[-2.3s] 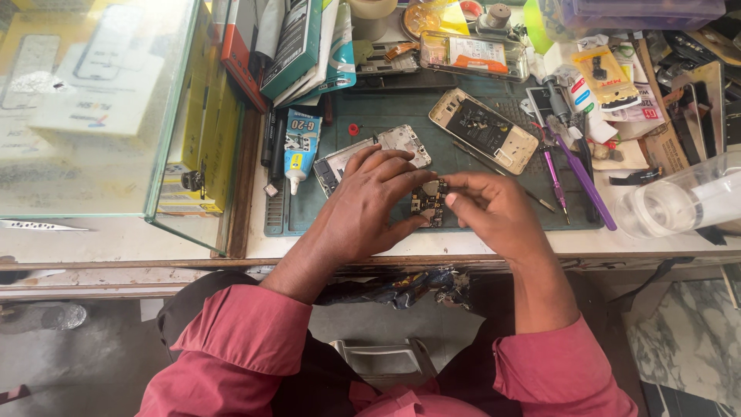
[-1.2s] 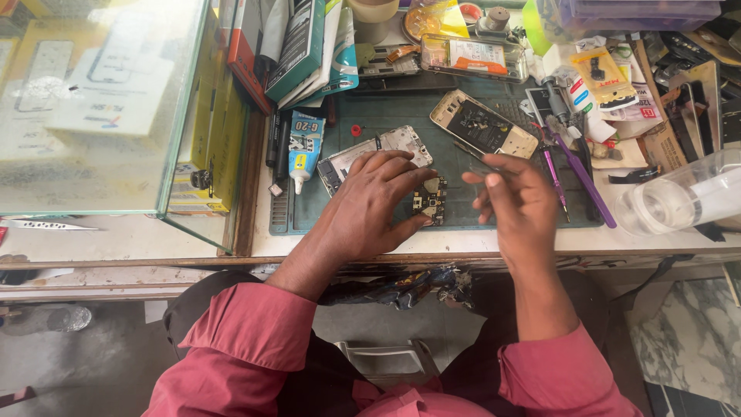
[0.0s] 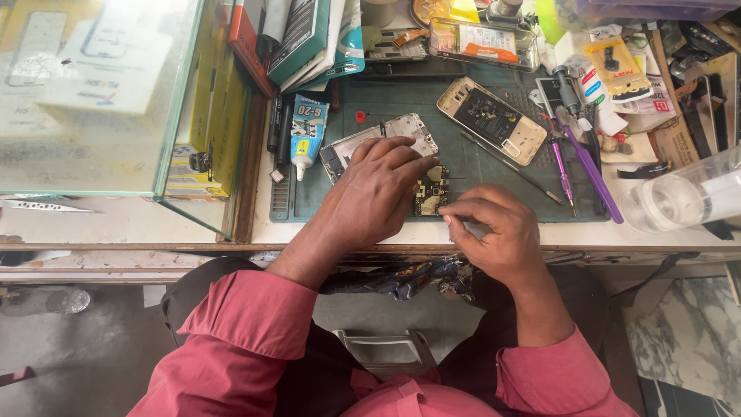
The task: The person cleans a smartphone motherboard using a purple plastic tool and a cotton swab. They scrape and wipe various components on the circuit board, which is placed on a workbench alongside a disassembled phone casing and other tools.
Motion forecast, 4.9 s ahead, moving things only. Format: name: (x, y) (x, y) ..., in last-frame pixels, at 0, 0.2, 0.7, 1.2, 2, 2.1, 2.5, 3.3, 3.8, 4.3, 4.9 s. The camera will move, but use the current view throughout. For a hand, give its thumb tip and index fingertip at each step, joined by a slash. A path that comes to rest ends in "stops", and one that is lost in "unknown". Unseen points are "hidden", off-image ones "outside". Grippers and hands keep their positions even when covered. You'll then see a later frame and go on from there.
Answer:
left hand: (405, 190)/(434, 159) (407, 192)/(433, 159) (409, 191)/(432, 160) (408, 189)/(433, 158) (434, 224)/(434, 160) stops
right hand: (447, 215)/(446, 206) (446, 216)/(445, 208) (442, 215)/(439, 206) (446, 215)/(443, 207) (467, 202)/(463, 190) (467, 202)/(463, 190) (466, 204)/(462, 193) (459, 203)/(453, 188) (441, 199)/(436, 187) (447, 195)/(442, 183) (516, 198)/(517, 180)

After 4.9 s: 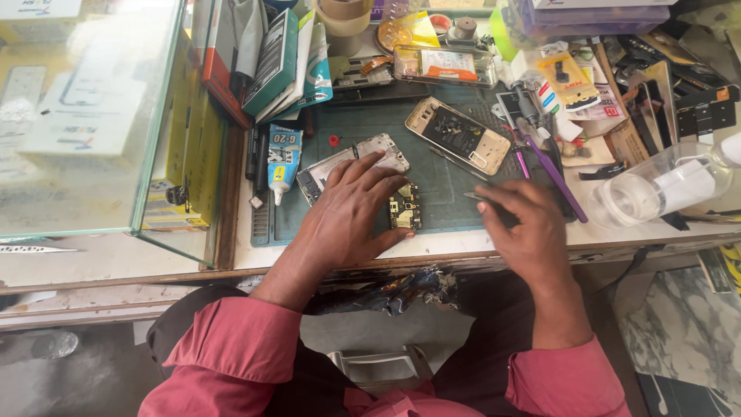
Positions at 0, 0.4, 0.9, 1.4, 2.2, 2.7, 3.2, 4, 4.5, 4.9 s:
long metal pry tool: (469, 173) (469, 173) (505, 154) (451, 147) (449, 145) (456, 142) (471, 134) (448, 142) (436, 136) (435, 137)
left hand: (408, 236)/(403, 179) (410, 232)/(402, 178) (399, 225)/(399, 197) (407, 259)/(408, 231) (409, 268)/(408, 223) (408, 263)/(408, 224) (400, 228)/(393, 202) (402, 240)/(401, 214) stops
right hand: (484, 204)/(482, 187) (494, 191)/(496, 182) (507, 172)/(513, 153) (441, 161)/(445, 152) (423, 172)/(426, 167) (427, 171)/(431, 164) (445, 164)/(447, 157) (425, 170)/(427, 164) (426, 158)/(424, 159) (423, 158)/(423, 160)

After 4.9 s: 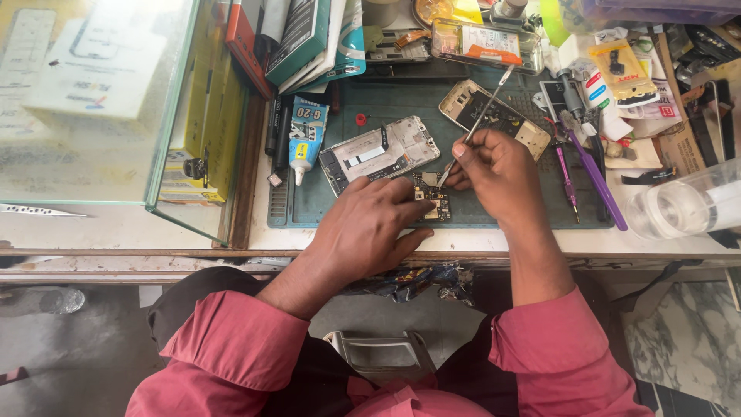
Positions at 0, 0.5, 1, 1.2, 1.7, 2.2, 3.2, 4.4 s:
long metal pry tool: (476, 126) (485, 130) (510, 134) (491, 176) (484, 192) (499, 201) stops
tiny black phone component: hidden (435, 190) (415, 180) (421, 207) (439, 242) (442, 247) (446, 239) (434, 234)
left hand: (429, 235)/(429, 209) (437, 197)/(430, 191) (412, 187)/(410, 176) (419, 212)/(418, 203) (429, 256)/(439, 245) (435, 252)/(430, 243) (434, 247)/(438, 241) (429, 240)/(431, 233)
right hand: (457, 148)/(456, 150) (461, 151)/(461, 150) (503, 160)/(502, 144) (499, 188)/(500, 175) (491, 206)/(496, 188) (451, 252)/(457, 245) (452, 253)/(461, 245) (582, 204)/(598, 173)

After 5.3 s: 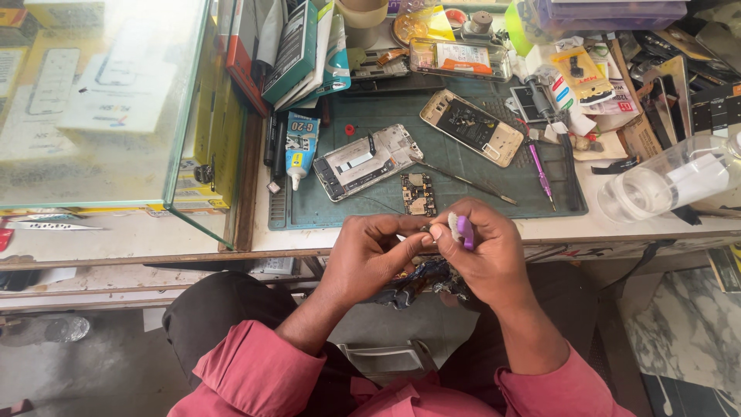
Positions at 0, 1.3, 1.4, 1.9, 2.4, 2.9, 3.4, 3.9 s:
purple toothbrush: (464, 231) (481, 217) (480, 229) (482, 220) (480, 210) (469, 183) (451, 183) (464, 182)
left hand: (424, 239)/(432, 224) (412, 230)/(420, 232) (410, 227)/(416, 230) (409, 230)/(418, 234) (416, 236)/(423, 238) (423, 253)/(421, 244) (414, 246)/(410, 245) (416, 246)/(415, 242)
right hand: (434, 230)/(439, 229) (465, 220)/(478, 218) (466, 231)/(475, 230) (457, 225)/(476, 223) (466, 215)/(479, 214) (472, 193)/(467, 178) (446, 189)/(449, 183) (460, 188)/(463, 182)

